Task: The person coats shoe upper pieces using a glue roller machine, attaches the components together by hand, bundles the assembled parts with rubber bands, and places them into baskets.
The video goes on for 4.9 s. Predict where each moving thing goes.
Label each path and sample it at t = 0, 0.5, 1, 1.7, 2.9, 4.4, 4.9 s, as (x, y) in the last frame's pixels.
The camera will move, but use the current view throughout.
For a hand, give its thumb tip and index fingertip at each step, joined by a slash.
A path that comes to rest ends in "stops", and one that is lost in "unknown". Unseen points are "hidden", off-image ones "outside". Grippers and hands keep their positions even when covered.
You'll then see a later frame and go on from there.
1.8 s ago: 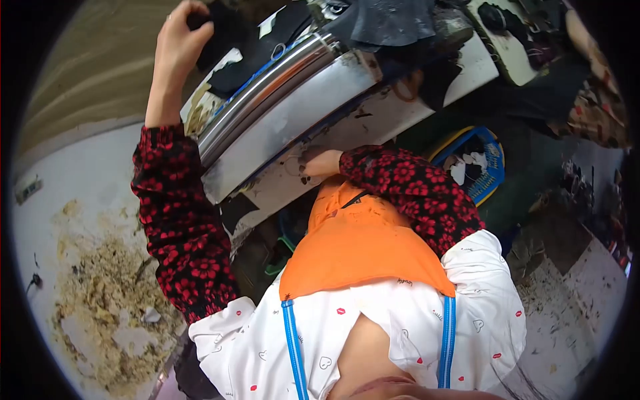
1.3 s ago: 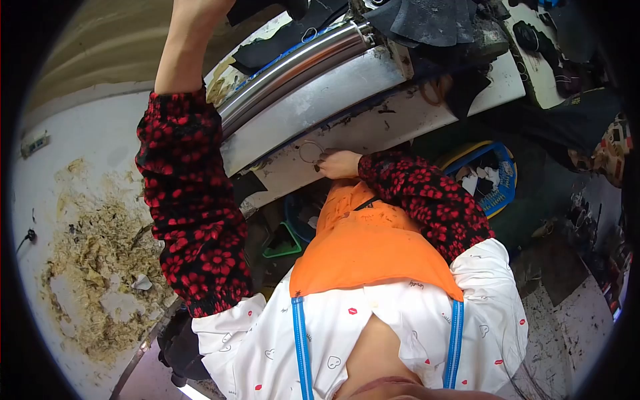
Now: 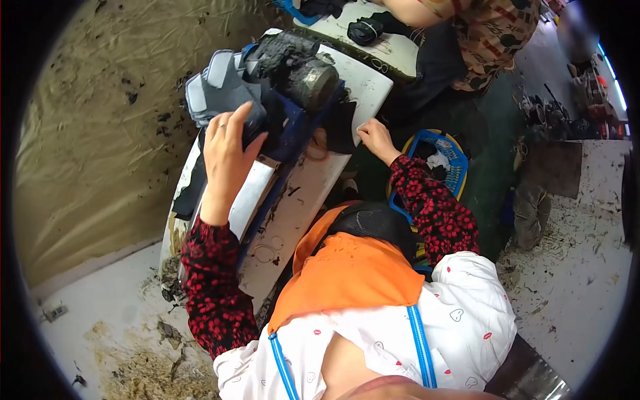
stack of grey shoe uppers: (222, 90) (222, 90) (222, 90) (222, 90) (252, 79) (293, 210) (359, 258)
left hand: (258, 134)/(254, 106) (240, 175)/(248, 163) (288, 230)/(279, 219) (270, 190)/(269, 184) (249, 80)/(242, 73) (268, 211)/(286, 188) (336, 250)/(335, 237)
right hand: (360, 131)/(361, 133) (371, 122)/(378, 127) (373, 64)/(375, 65) (356, 90)/(350, 86) (269, 77)/(274, 82) (314, 165)/(288, 162) (349, 263)/(315, 262)

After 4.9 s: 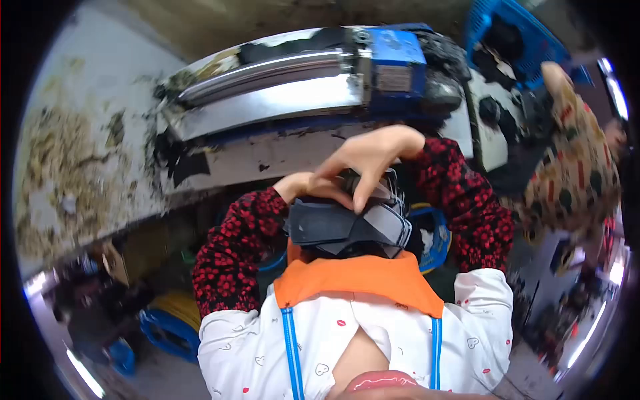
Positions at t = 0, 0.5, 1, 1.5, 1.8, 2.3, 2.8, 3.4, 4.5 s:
stack of grey shoe uppers: (348, 222) (308, 239) (280, 233) (279, 252) (269, 233) (220, 212) (226, 221) stops
white rubber band: hidden (281, 267) (260, 247) (264, 268) (251, 251) (221, 233) hidden hidden hidden
bundle of black shoe uppers: hidden hidden (288, 290) (288, 290) (288, 290) (288, 290) (288, 290) (287, 294) (231, 265)
white rubber band: hidden hidden hidden hidden hidden (284, 303) (284, 303) hidden (238, 281)
left hand: (338, 198)/(341, 191) (278, 264)/(282, 251) (262, 265)/(254, 250) (260, 279)/(262, 269) (259, 282)/(260, 273) (329, 272)/(331, 270) (288, 305)/(284, 299) (285, 307)/(283, 300) (245, 297)/(238, 278)
right hand: (361, 210)/(325, 184) (319, 271)/(310, 269) (270, 244)/(269, 235) (263, 262)/(265, 252) (251, 249)/(255, 244) (232, 237)/(234, 236) (280, 299)/(281, 295) (278, 302)/(273, 299) (234, 286)/(213, 273)

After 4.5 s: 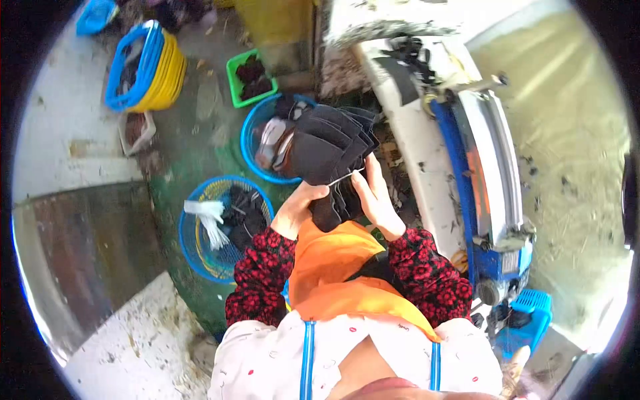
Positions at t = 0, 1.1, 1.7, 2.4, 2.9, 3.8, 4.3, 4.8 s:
bundle of black shoe uppers: (332, 155) (404, 233) (412, 236) (447, 241) (428, 218) (439, 210) (473, 205) (455, 210)
white rubber band: (342, 179) hidden (481, 254) (469, 244) (462, 238) (466, 234) (497, 238) (480, 238)
left hand: (323, 193)/(334, 173) (394, 236)/(427, 250) (407, 234)/(432, 250) (466, 255)/(470, 253) (447, 215)/(442, 213) (451, 198)/(455, 195) (497, 182)/(499, 183) (513, 179)/(511, 177)
right hand: (354, 182)/(363, 149) (500, 256)/(505, 234) (486, 263)/(488, 248) (483, 255)/(468, 238) (463, 235)/(463, 232) (468, 238)/(471, 225) (501, 229)/(503, 219) (484, 229)/(485, 223)

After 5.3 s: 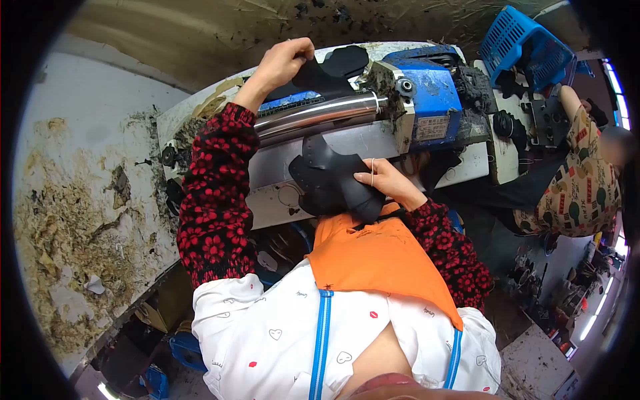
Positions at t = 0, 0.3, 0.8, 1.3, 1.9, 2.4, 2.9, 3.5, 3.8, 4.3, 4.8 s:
bundle of black shoe uppers: (335, 182) (339, 180) (339, 178) (329, 184) (332, 183) (330, 189) (355, 195) (351, 191) (345, 217) (331, 202) (335, 195)
white rubber band: (372, 172) (371, 175) (361, 164) (369, 169) (357, 169) (355, 177) (353, 177) (356, 165) (356, 209) hidden hidden
dark shoe upper piece: (312, 80) (323, 78) (318, 85) (317, 87) (323, 81) (312, 81) (360, 25) (436, 94) stops
dark shoe upper piece: hidden hidden hidden hidden hidden hidden hidden hidden (339, 148) (317, 84) (312, 87)
left hand: (302, 60)/(309, 57) (300, 78)/(303, 79) (312, 79)/(314, 74) (297, 82)/(303, 77) (299, 86)/(307, 81) (285, 97)/(285, 92) (403, 29)/(401, 28) (412, 98)/(432, 74) (312, 99)/(305, 103) (289, 79)/(293, 78) (307, 80)/(299, 75)
right hand: (358, 178)/(352, 177) (356, 179)/(352, 174) (347, 176)/(343, 169) (356, 179)/(355, 175) (352, 178)/(353, 176) (352, 186)/(352, 184) (350, 187)/(352, 185) (353, 176)/(350, 166) (355, 220)/(345, 218) (359, 178)/(361, 147) (366, 187)/(356, 175)

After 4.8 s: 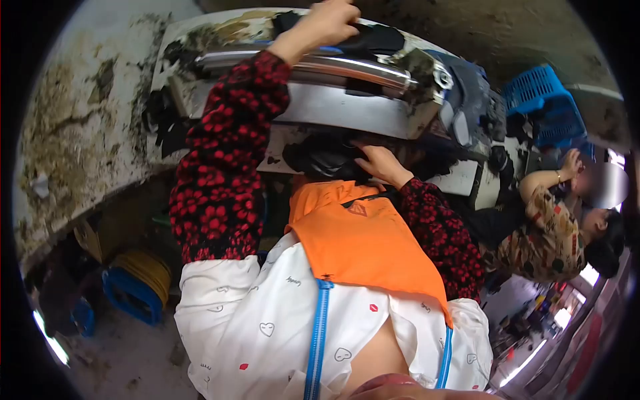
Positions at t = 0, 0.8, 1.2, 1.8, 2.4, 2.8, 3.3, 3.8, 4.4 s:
bundle of black shoe uppers: (325, 157) (316, 157) (311, 157) (319, 175) (332, 145) (342, 132) (334, 138) (324, 166) (327, 169)
dark shoe upper piece: (352, 42) (476, 92) hidden hidden (472, 103) stops
dark shoe upper piece: hidden hidden hidden hidden hidden (341, 111) (352, 48) (354, 47) (349, 43)
left hand: (357, 30)/(351, 24) (477, 146)/(475, 145) (337, 170)/(332, 151) (314, 178)/(308, 153) (300, 149)/(302, 121) (336, 44)/(340, 32) (358, 28)/(363, 31) (329, 36)/(330, 37) (321, 38)/(323, 39)
right hand: (360, 160)/(354, 145) (359, 162)/(356, 147) (352, 169)/(359, 152) (357, 187)/(335, 173) (367, 157)/(360, 144) (367, 143)/(363, 140) (359, 148)/(356, 147) (355, 158)/(353, 159) (348, 161)/(347, 159)

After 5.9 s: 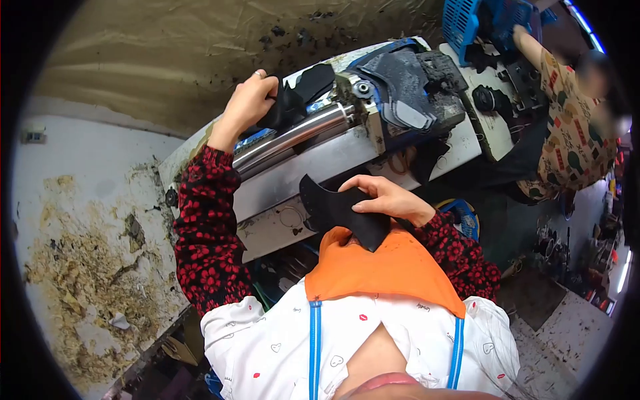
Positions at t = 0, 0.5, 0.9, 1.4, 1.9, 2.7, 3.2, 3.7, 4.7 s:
bundle of black shoe uppers: (340, 212) (351, 216) (333, 209) (317, 203) (314, 211) (331, 208) (327, 209) (327, 207) (335, 205)
dark shoe upper piece: (285, 105) (397, 67) (400, 87) (400, 87) (400, 87) (400, 87) (400, 87) hidden hidden
dark shoe upper piece: hidden hidden (320, 168) (299, 111) (297, 106) (268, 118) (336, 27) (378, 85) (378, 85)
left hand: (265, 101)/(270, 98) (423, 98)/(433, 91) (308, 98)/(303, 87) (290, 104)/(293, 101) (266, 125)/(271, 123) (245, 125)/(249, 123) (357, 52)/(357, 51) (331, 138)/(323, 112) (277, 212)/(294, 201)
right hand: (356, 213)/(339, 196) (351, 204)/(341, 197) (342, 171)/(338, 166) (321, 188)/(316, 182) (316, 197)/(304, 190) (344, 196)/(342, 184) (346, 207)/(346, 191) (350, 207)/(338, 196) (369, 196)/(349, 185)

